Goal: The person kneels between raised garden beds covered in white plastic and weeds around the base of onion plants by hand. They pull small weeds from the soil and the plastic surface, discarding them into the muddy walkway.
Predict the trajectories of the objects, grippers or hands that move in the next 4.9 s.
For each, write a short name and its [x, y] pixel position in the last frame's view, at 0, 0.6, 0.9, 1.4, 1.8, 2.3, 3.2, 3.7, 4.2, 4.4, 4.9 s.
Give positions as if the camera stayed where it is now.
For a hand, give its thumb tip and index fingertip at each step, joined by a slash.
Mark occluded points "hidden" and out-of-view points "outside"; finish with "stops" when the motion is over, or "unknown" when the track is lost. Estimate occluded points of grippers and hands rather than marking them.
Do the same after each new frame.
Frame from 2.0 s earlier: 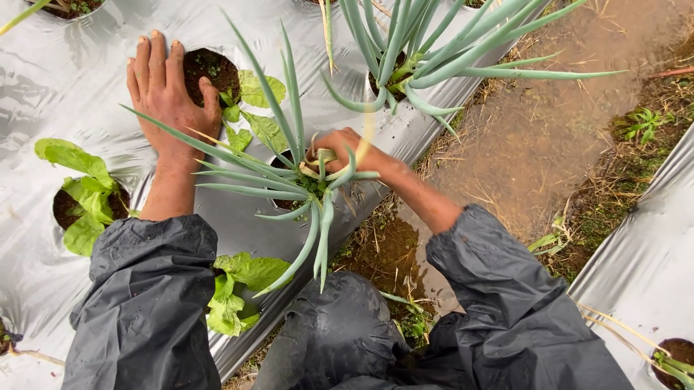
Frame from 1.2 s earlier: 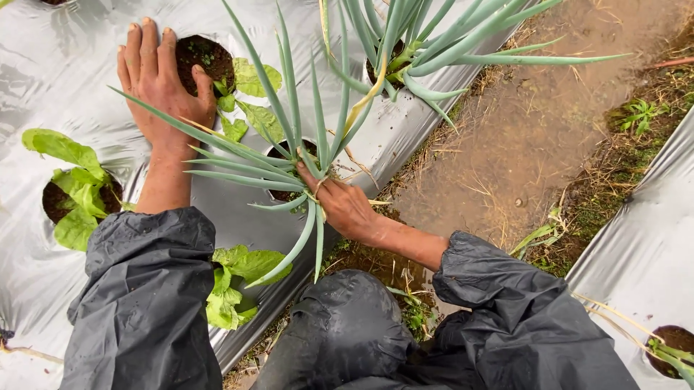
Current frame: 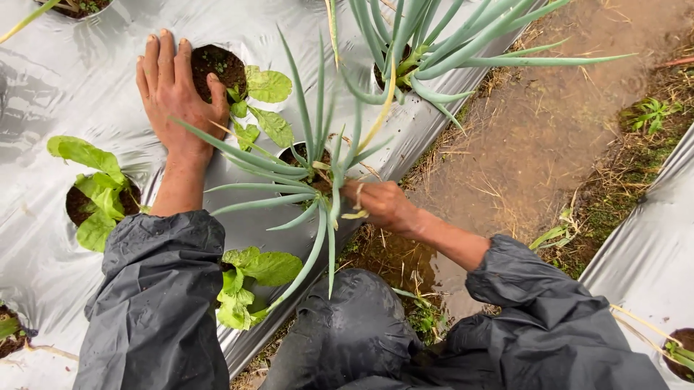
small green weed clump: [322, 184] [345, 185] [350, 190] [371, 192] [348, 190] [364, 179] [360, 187] hidden hidden hidden hidden
right hand: [347, 200]/[348, 190] [328, 188]/[335, 167] [345, 194]/[337, 186] [365, 189]/[363, 184] [344, 187]/[343, 180] [362, 179]/[356, 172] [358, 184]/[353, 183] [319, 225]/[307, 211] [309, 221]/[279, 213] [300, 203]/[280, 184] [296, 185]/[295, 172]

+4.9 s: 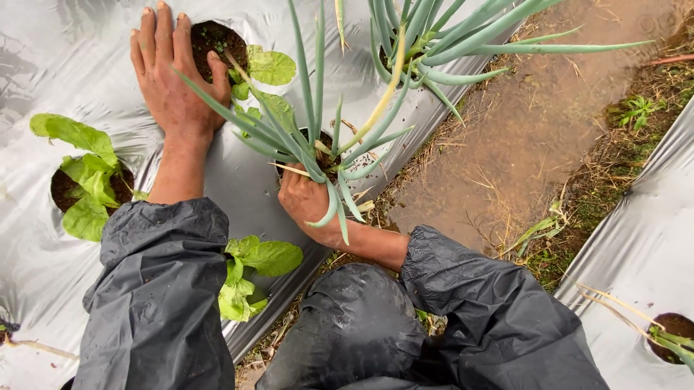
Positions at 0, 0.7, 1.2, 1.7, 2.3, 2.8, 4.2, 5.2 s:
small green weed clump: hidden [274, 189] [319, 237] hidden hidden hidden hidden hidden
withered yellowish onion leaf: [365, 206] [365, 206] [366, 207] [445, 159] stops
right hand: [297, 175]/[296, 162] [294, 171]/[288, 159] [332, 229]/[319, 220] [365, 215]/[373, 199] [360, 182]/[354, 179] [363, 150]/[359, 142] [329, 162]/[342, 156] [337, 159]/[326, 143]

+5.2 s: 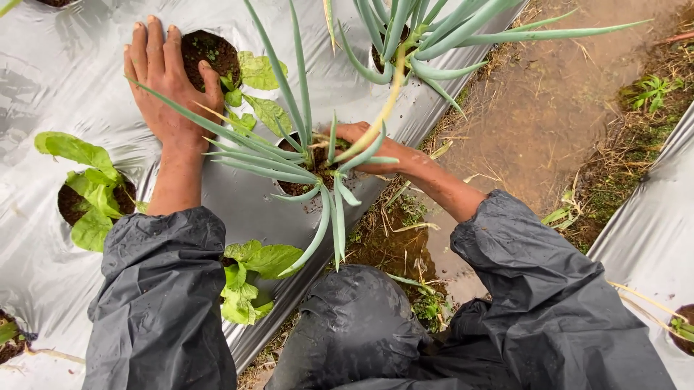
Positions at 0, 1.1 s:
short pale onion leaf scrap: [323, 144] [397, 130]
right hand: [332, 157]/[321, 141] [393, 141]/[390, 123]

